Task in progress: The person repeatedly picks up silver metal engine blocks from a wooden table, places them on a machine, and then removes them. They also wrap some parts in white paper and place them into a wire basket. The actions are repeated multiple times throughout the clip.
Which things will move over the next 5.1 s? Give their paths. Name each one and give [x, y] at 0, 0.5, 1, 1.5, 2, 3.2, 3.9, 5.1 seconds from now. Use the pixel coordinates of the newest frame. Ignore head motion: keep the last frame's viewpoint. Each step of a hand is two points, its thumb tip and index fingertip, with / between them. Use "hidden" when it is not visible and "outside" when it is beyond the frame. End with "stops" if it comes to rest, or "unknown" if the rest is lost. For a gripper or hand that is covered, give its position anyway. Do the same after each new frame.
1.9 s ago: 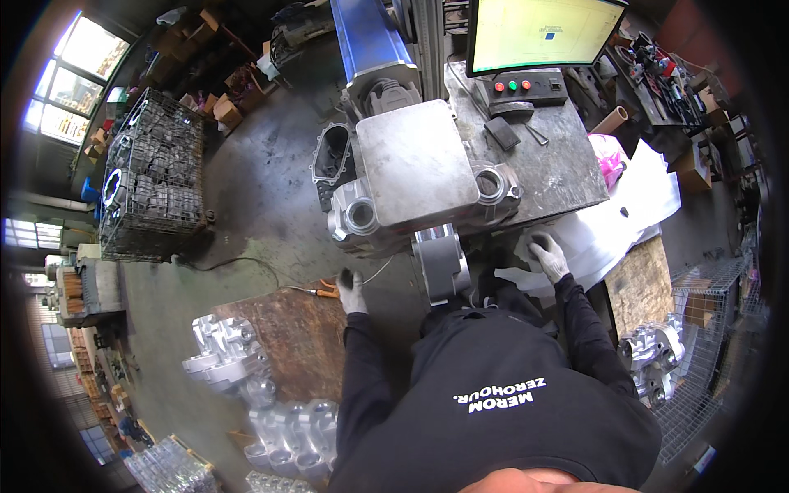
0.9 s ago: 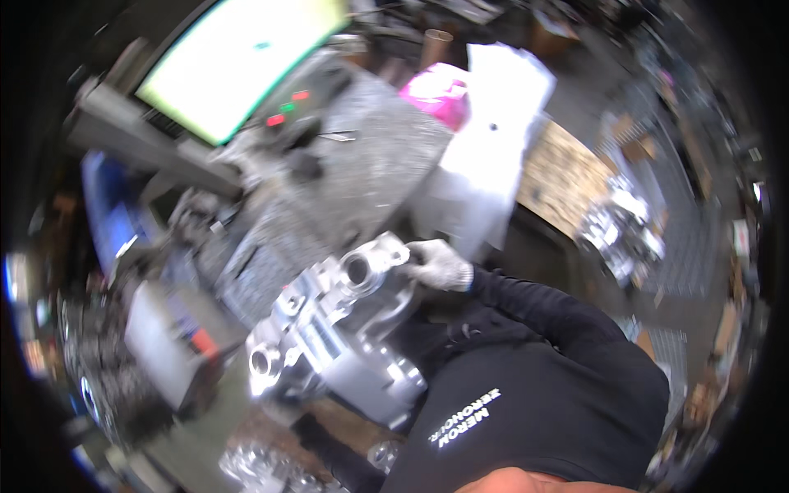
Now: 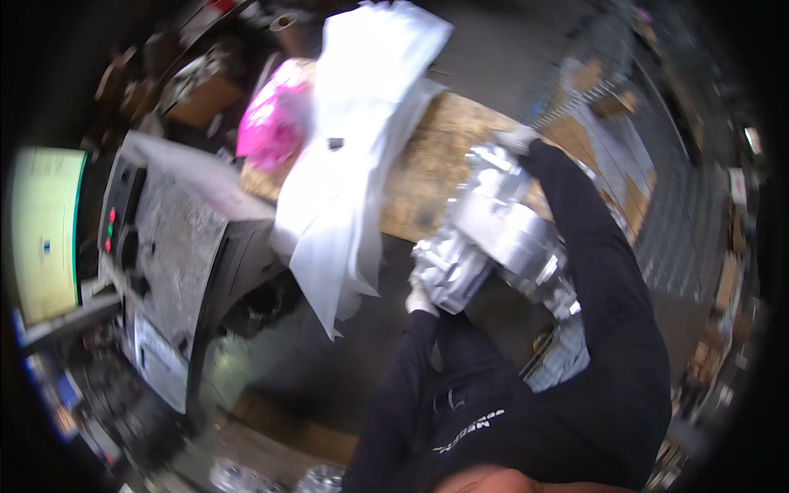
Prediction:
silver metal engine block: [483, 228] [466, 248] stops
silver metal engine block: [245, 488] [245, 488] [245, 488] [245, 488] [245, 488] [247, 481] [255, 466] [194, 418]
left hand: [410, 275]/[428, 277] [424, 288]/[425, 288] [358, 435]/[362, 431] outside outside outside [269, 487]/[269, 488] [189, 451]/[190, 440]
right hand: [493, 134]/[502, 148] [502, 103]/[504, 94] [348, 376]/[347, 369] [304, 460]/[302, 453] [272, 492]/[268, 484] [239, 491]/[240, 487] [232, 469]/[229, 463] [168, 396]/[172, 381]

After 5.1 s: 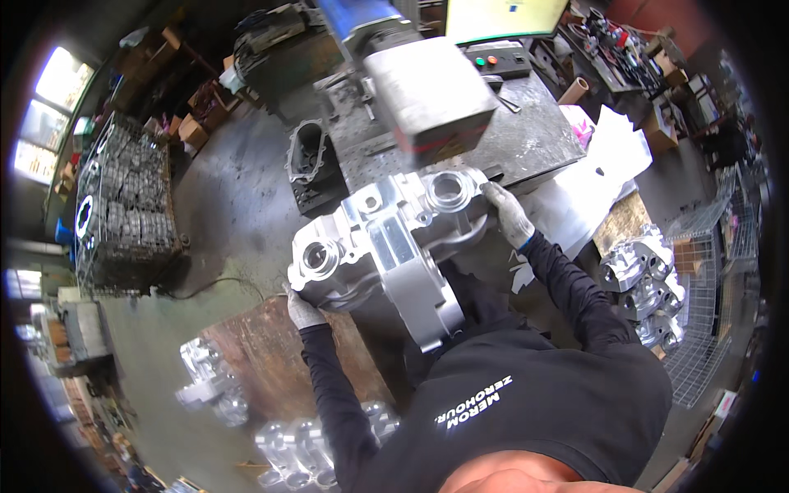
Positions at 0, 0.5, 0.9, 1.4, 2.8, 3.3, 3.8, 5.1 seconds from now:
silver metal engine block: [392, 246] [428, 184] [432, 191] [423, 204] [429, 191] [420, 187] stops
left hand: [283, 286]/[298, 275] [301, 225]/[306, 214] [308, 226]/[316, 218] [305, 221]/[318, 214] [297, 224]/[307, 218] [381, 341]/[370, 351] [398, 354]/[386, 343] [454, 394]/[451, 390]
right hand: [483, 189]/[473, 187] [492, 147]/[487, 150] [498, 151]/[494, 148] [486, 184]/[486, 166] [486, 186]/[484, 168] [495, 132]/[482, 109] [503, 147]/[503, 130] [464, 253]/[459, 251]

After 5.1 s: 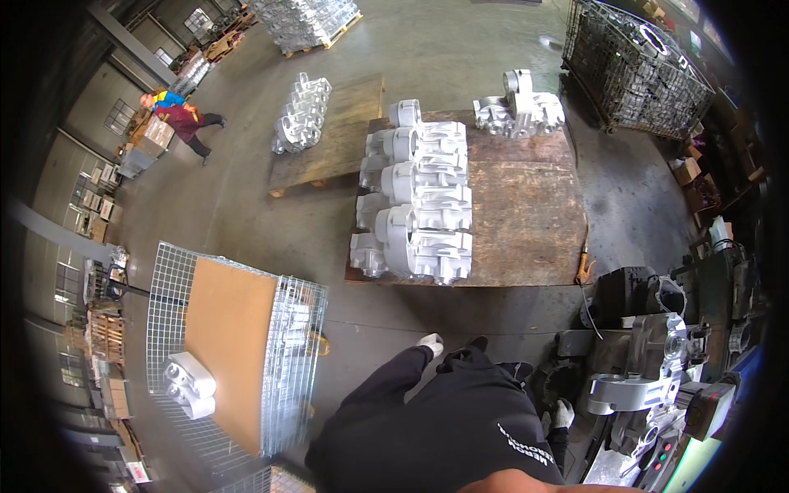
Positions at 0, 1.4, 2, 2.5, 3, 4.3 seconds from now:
left hand: [440, 344]/[442, 341] [448, 325]/[446, 327] [505, 301]/[508, 301] [467, 361]/[468, 363] [466, 381]/[468, 381] [464, 382]/[465, 379]
right hand: [559, 402]/[560, 397] [531, 423]/[533, 424] [455, 460]/[454, 457] [447, 473]/[447, 470] [426, 469]/[429, 466] [457, 475]/[460, 472]

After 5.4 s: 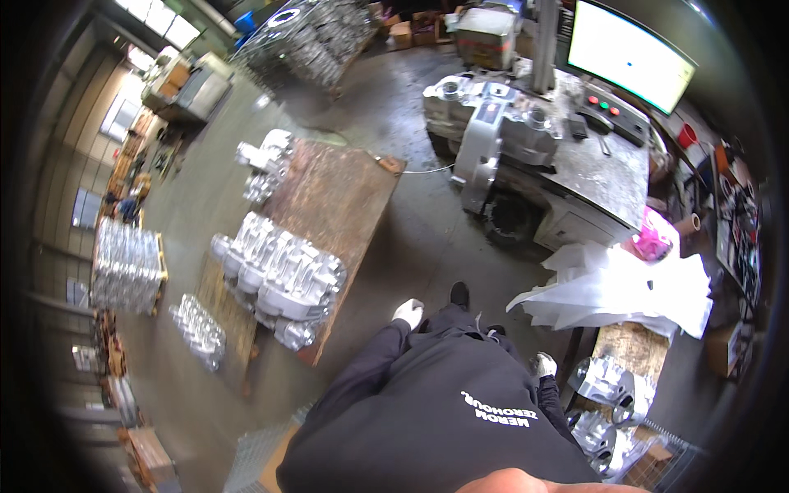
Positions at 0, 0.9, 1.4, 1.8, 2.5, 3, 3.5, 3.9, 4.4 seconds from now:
white foam wrapping sheet: hidden hidden hidden hidden [642, 286] [661, 283] [685, 264] [693, 296] [641, 358]
left hand: [420, 306]/[421, 306] [421, 304]/[423, 303] [418, 304]/[422, 301] [426, 297]/[429, 295] [576, 296]/[582, 283] [614, 289]/[624, 277] [641, 251]/[645, 246] [652, 296]/[669, 295] [533, 291]/[549, 280]
right hand: [539, 354]/[538, 350] [538, 358]/[537, 354] [535, 355]/[533, 354] [530, 370]/[528, 367] [606, 338]/[613, 338] [643, 287]/[648, 287] [651, 294]/[657, 293] [685, 324]/[682, 311] [639, 391]/[644, 389]

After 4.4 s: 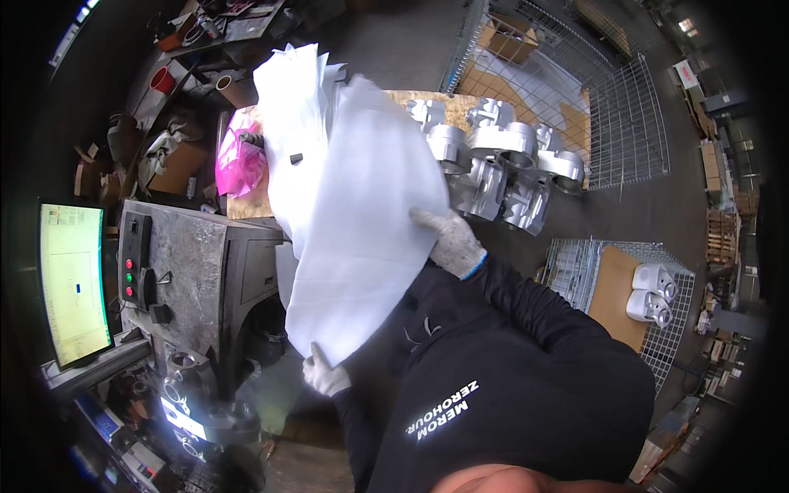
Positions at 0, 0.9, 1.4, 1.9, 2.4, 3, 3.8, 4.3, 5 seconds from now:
silver metal engine block: [439, 142] [439, 142] [427, 175] [417, 177] [389, 169] [388, 172] [394, 135] [394, 143] [390, 154]
white foam wrapping sheet: [367, 222] [493, 178] [497, 214] [469, 209] [442, 199] [443, 179] [453, 164] [471, 102] [473, 120]
left hand: [329, 358]/[312, 345] [412, 347]/[398, 336] [450, 262]/[424, 265] [428, 225]/[401, 233] [397, 222]/[376, 232] [411, 222]/[390, 226] [450, 215]/[431, 211] [442, 171]/[411, 166] [446, 181]/[420, 180]
right hand: [414, 221]/[410, 205] [513, 100]/[507, 87] [459, 132]/[457, 113] [422, 126]/[424, 103] [342, 112]/[345, 94] [327, 90]/[326, 83] [327, 72]/[325, 69] [330, 79]/[326, 72] [329, 93]/[328, 87]

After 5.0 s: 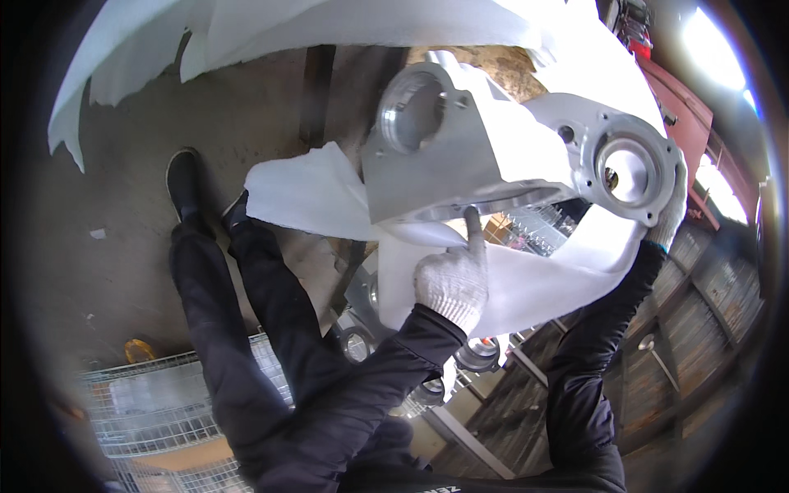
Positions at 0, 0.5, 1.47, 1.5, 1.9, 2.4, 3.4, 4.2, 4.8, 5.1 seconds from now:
silver metal engine block: [505, 148] [529, 169] [538, 223] [546, 219] [506, 239] [506, 235] [506, 235] [506, 235] [508, 235] [499, 238]
white foam wrapping sheet: [524, 283] [500, 294] [480, 349] [475, 352] [402, 335] [421, 286] [448, 310] [521, 155] [516, 164] [538, 171]
left hand: [466, 271]/[463, 211] [380, 301]/[391, 232] [280, 338]/[287, 277] [266, 340]/[263, 279] [183, 322]/[151, 297] [141, 277]/[141, 260] [428, 125]/[399, 118] [501, 126]/[484, 120] [518, 192]/[487, 155] [525, 198]/[488, 155]
right hand: [680, 162]/[669, 147] [651, 153]/[650, 140] [655, 220]/[649, 202] [653, 224]/[647, 206] [560, 281]/[570, 267] [550, 256]/[546, 254] [535, 161]/[530, 145] [501, 172]/[487, 158] [571, 250]/[564, 234] [560, 259]/[523, 273]

